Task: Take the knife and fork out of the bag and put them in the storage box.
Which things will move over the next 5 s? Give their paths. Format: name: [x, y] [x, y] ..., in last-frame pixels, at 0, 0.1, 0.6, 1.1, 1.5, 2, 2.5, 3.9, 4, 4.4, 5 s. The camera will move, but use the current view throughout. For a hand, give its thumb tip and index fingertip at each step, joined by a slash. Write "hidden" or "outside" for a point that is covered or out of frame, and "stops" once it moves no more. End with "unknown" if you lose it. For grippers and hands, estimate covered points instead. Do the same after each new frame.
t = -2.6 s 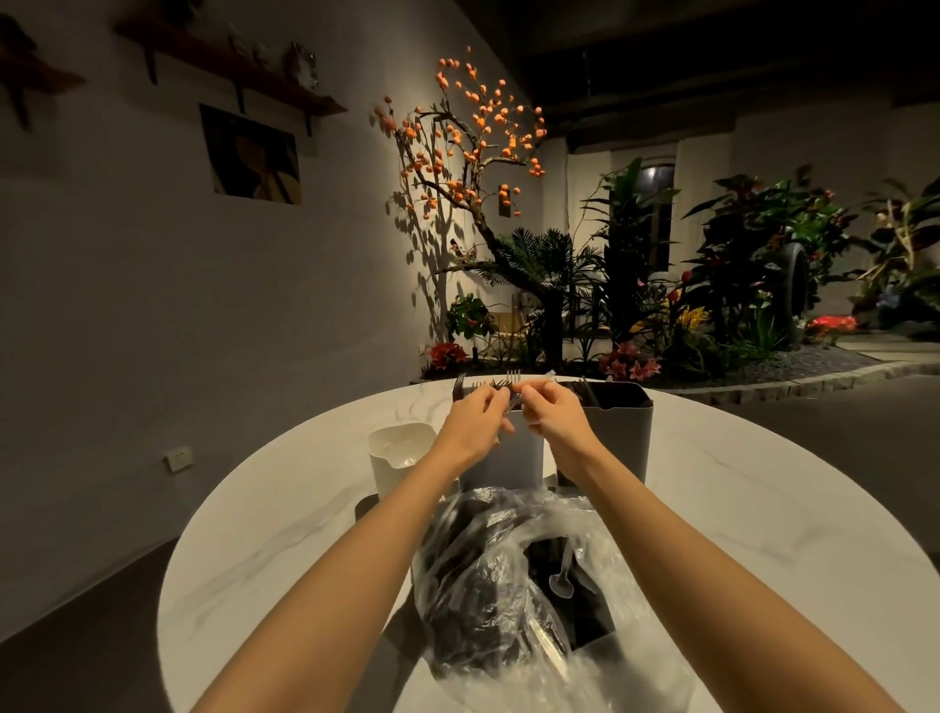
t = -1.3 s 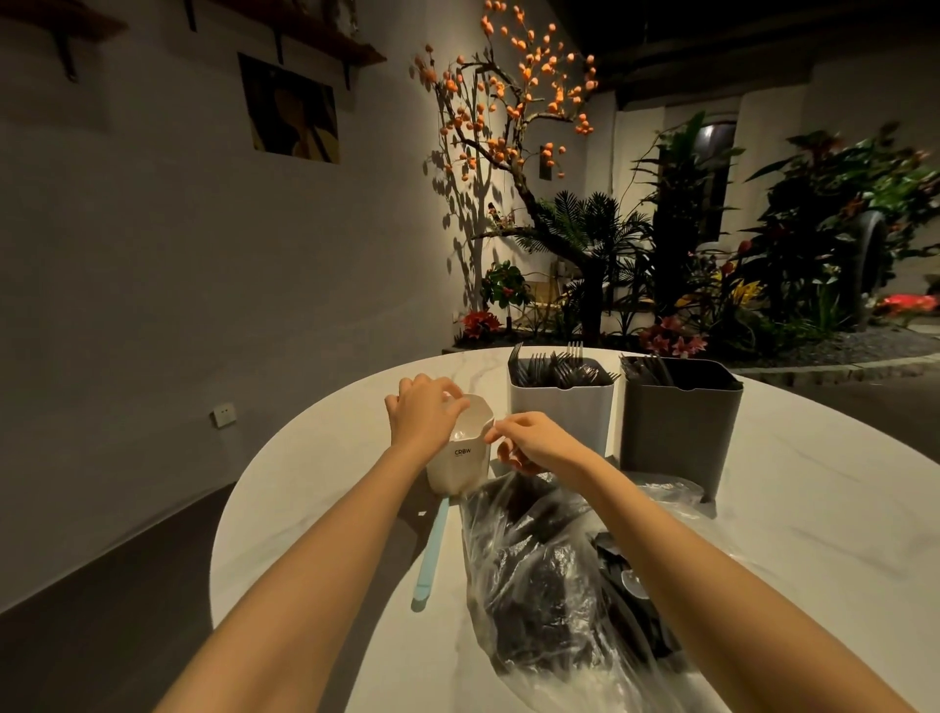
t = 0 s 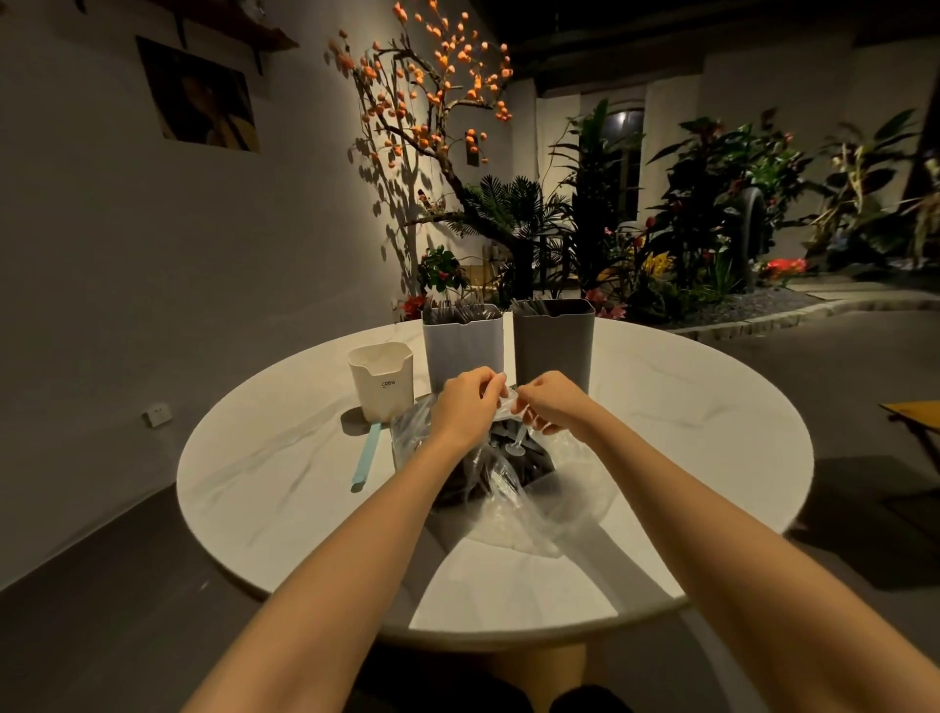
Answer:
left hand: [502, 373]/[507, 398] [503, 385]/[507, 407] [495, 408]/[497, 415] [488, 413]/[493, 431] [488, 412]/[491, 432] [492, 411]/[495, 431] [494, 413]/[492, 433] [497, 397]/[508, 405] [499, 399]/[511, 408] [495, 407]/[507, 416] [476, 386]/[488, 391]
right hand: [523, 393]/[517, 415] [533, 412]/[532, 427] [567, 419]/[560, 411] [503, 429]/[533, 444] [516, 441]/[531, 450] [537, 440]/[544, 455] [513, 442]/[532, 455] [552, 428]/[561, 437] [552, 433]/[557, 439] [541, 441]/[556, 452] [557, 428]/[583, 453]

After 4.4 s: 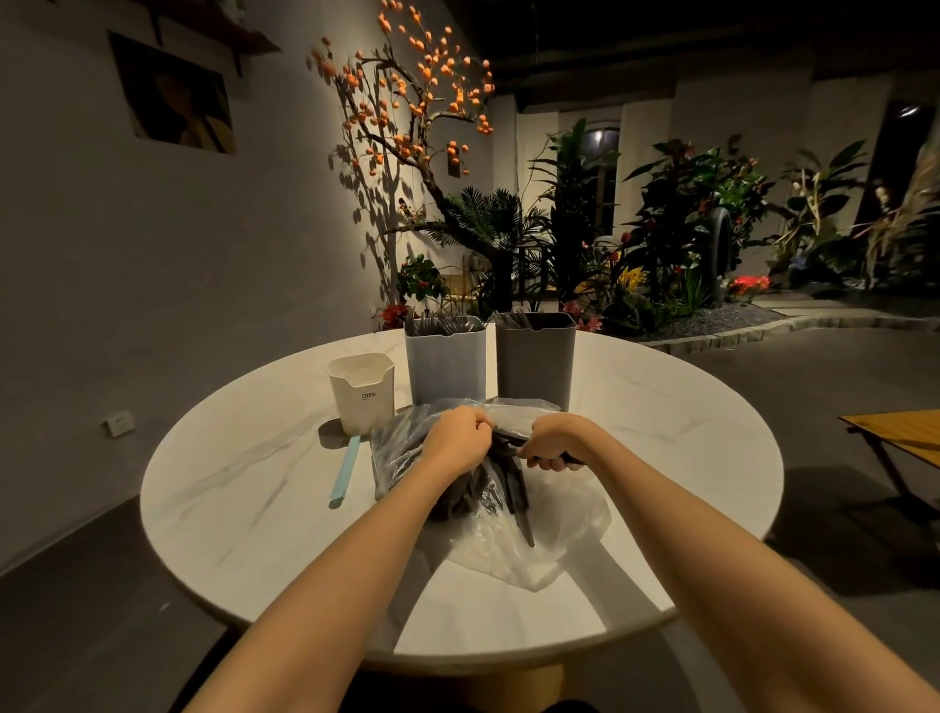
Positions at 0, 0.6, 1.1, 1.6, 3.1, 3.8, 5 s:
clear plastic bag: [496, 500] [492, 485] [495, 487] [494, 491] [493, 466] stops
bunch of dark plastic cutlery, mostly forks: [529, 447] [539, 442] [571, 437] [578, 426] [523, 370] [514, 381] [514, 392]
left hand: [478, 420]/[489, 429] [458, 398]/[470, 404] [477, 387]/[484, 385] [477, 365]/[484, 367] [499, 345]/[516, 363] [509, 367]/[526, 370] [503, 370]/[518, 381]
right hand: [523, 455]/[538, 466] [539, 441]/[565, 466] [569, 434]/[589, 465] [575, 420]/[582, 458] [518, 366]/[511, 386] [511, 382]/[498, 390] [527, 386]/[520, 398]

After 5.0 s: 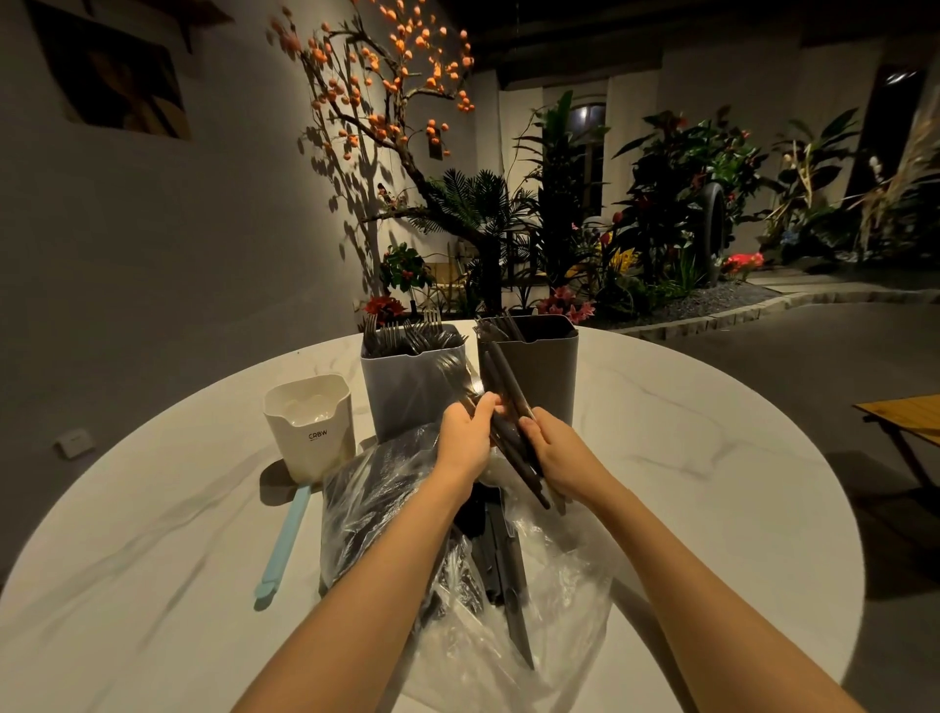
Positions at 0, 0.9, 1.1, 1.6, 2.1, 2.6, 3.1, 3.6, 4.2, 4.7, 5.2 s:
bunch of dark plastic cutlery, mostly forks: [504, 423] [465, 405] [443, 401] [450, 410] [491, 434] [514, 432] [518, 442] [533, 427] [538, 444] [578, 412] [571, 434]
dark plastic knives: hidden [501, 409] [484, 398] [477, 385] [549, 398] [539, 429] [529, 420] [503, 471] [495, 461] [511, 403] [527, 412]
left hand: [489, 395]/[508, 409] [463, 368]/[481, 387] [432, 363]/[439, 375] [433, 367]/[439, 376] [476, 369]/[500, 398] [507, 388]/[553, 411] [510, 386]/[554, 422] [551, 410]/[554, 431] [507, 397]/[530, 411] [521, 337]/[534, 377] [544, 390]/[565, 408]
right hand: [519, 415]/[511, 430] [547, 405]/[518, 431] [557, 412]/[527, 424] [512, 410]/[499, 411] [567, 393]/[547, 393] [546, 385]/[526, 422] [517, 398]/[520, 399] [529, 404]/[545, 399] [539, 391]/[531, 408] [582, 362]/[570, 373] [551, 389]/[552, 371]

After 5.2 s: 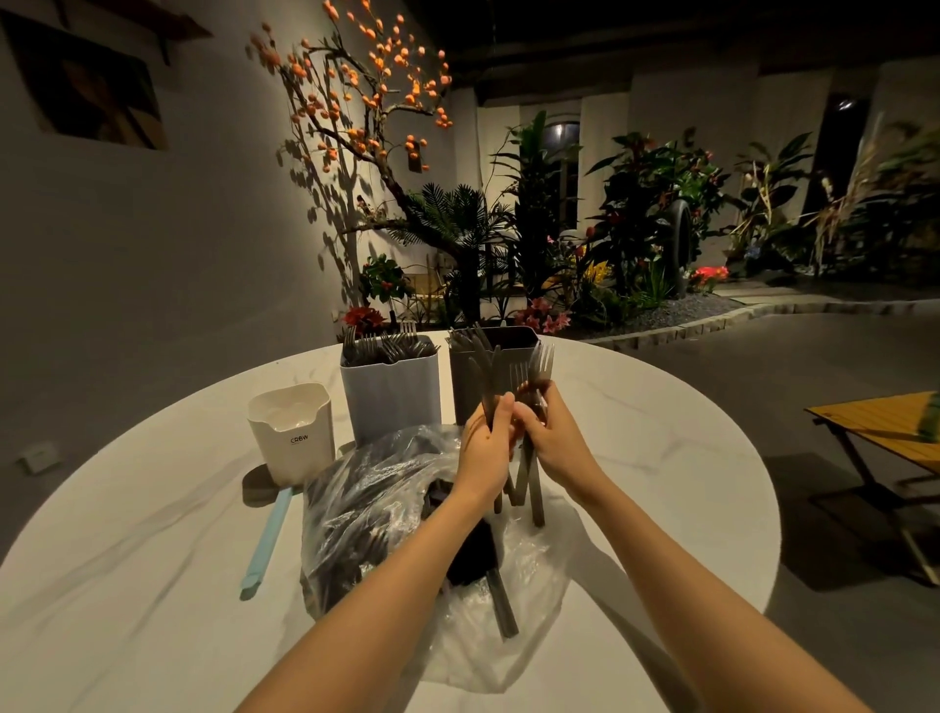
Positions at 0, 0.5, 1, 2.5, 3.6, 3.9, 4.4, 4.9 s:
bunch of dark plastic cutlery, mostly forks: [532, 434] [529, 442] [534, 410] [526, 322] [468, 298] [450, 304] [438, 310] [426, 309]
dark plastic knives: [492, 415] [491, 430] [492, 391] hidden hidden hidden hidden hidden
left hand: [507, 394]/[527, 410] [494, 406]/[509, 414] [500, 368]/[512, 379] [478, 307]/[453, 294] [395, 332]/[411, 330] [391, 333]/[407, 329] [407, 295]/[414, 281] [438, 283]/[441, 271]
right hand: [514, 393]/[515, 378] [508, 411]/[503, 403] [511, 376]/[513, 380] [511, 304]/[513, 323] [472, 274]/[465, 302] [429, 305]/[439, 326] [410, 340]/[435, 342] [422, 345]/[430, 338]

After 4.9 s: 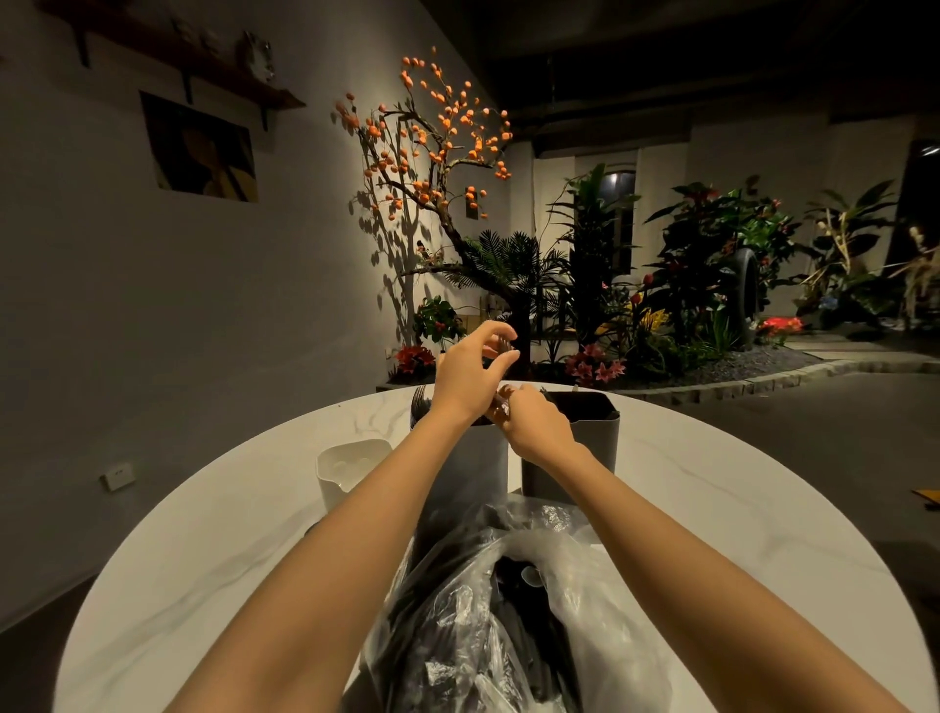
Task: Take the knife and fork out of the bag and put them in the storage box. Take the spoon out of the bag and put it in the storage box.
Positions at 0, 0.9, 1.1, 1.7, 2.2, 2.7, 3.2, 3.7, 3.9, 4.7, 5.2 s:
small clear plastic spoon: hidden [478, 394] [453, 393] [382, 419] [355, 432] [376, 455] hidden hidden hidden hidden hidden
left hand: [516, 351]/[520, 338] [462, 382]/[471, 396] [446, 389]/[447, 392] [358, 386]/[359, 396] [329, 404]/[336, 404] [371, 429]/[374, 431] [382, 407]/[388, 443] [446, 417]/[452, 466] [468, 435]/[476, 485] [495, 530]/[502, 573] [490, 532]/[496, 578]
right hand: [493, 410]/[501, 402] [495, 355]/[485, 389] [472, 370]/[467, 387] [401, 423]/[401, 433] [384, 436]/[381, 445] [386, 446]/[380, 445] [408, 416]/[399, 433] [476, 422]/[464, 442] [502, 444]/[486, 468] [569, 584]/[571, 587] [505, 606]/[528, 614]

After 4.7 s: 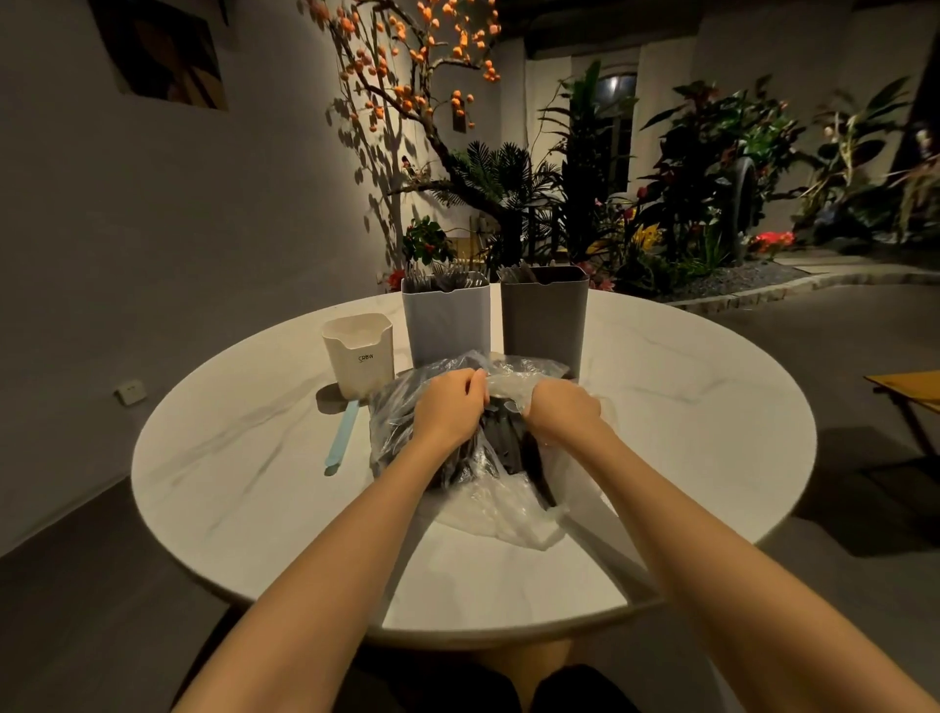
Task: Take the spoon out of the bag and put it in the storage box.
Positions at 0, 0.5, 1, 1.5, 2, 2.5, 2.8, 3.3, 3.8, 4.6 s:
bunch of dark plastic knives and a fork: [517, 448] [517, 448] [523, 442] [529, 434] [535, 425] [562, 419] [575, 417] [581, 419] [579, 414] [592, 410]
left hand: [477, 367]/[483, 402] [473, 369]/[479, 404] [479, 373]/[483, 404] [475, 374]/[484, 406] [480, 377]/[488, 405] [499, 376]/[505, 386] [485, 360]/[485, 350] [454, 348]/[461, 348] [490, 341]/[488, 346] [471, 335]/[476, 367]
right hand: [539, 410]/[541, 414] [486, 426]/[505, 435] [484, 416]/[503, 435] [515, 417]/[514, 431] [507, 409]/[518, 425] [532, 412]/[533, 425] [555, 418]/[551, 431] [566, 414]/[551, 429] [564, 412]/[549, 430] [590, 405]/[563, 418]

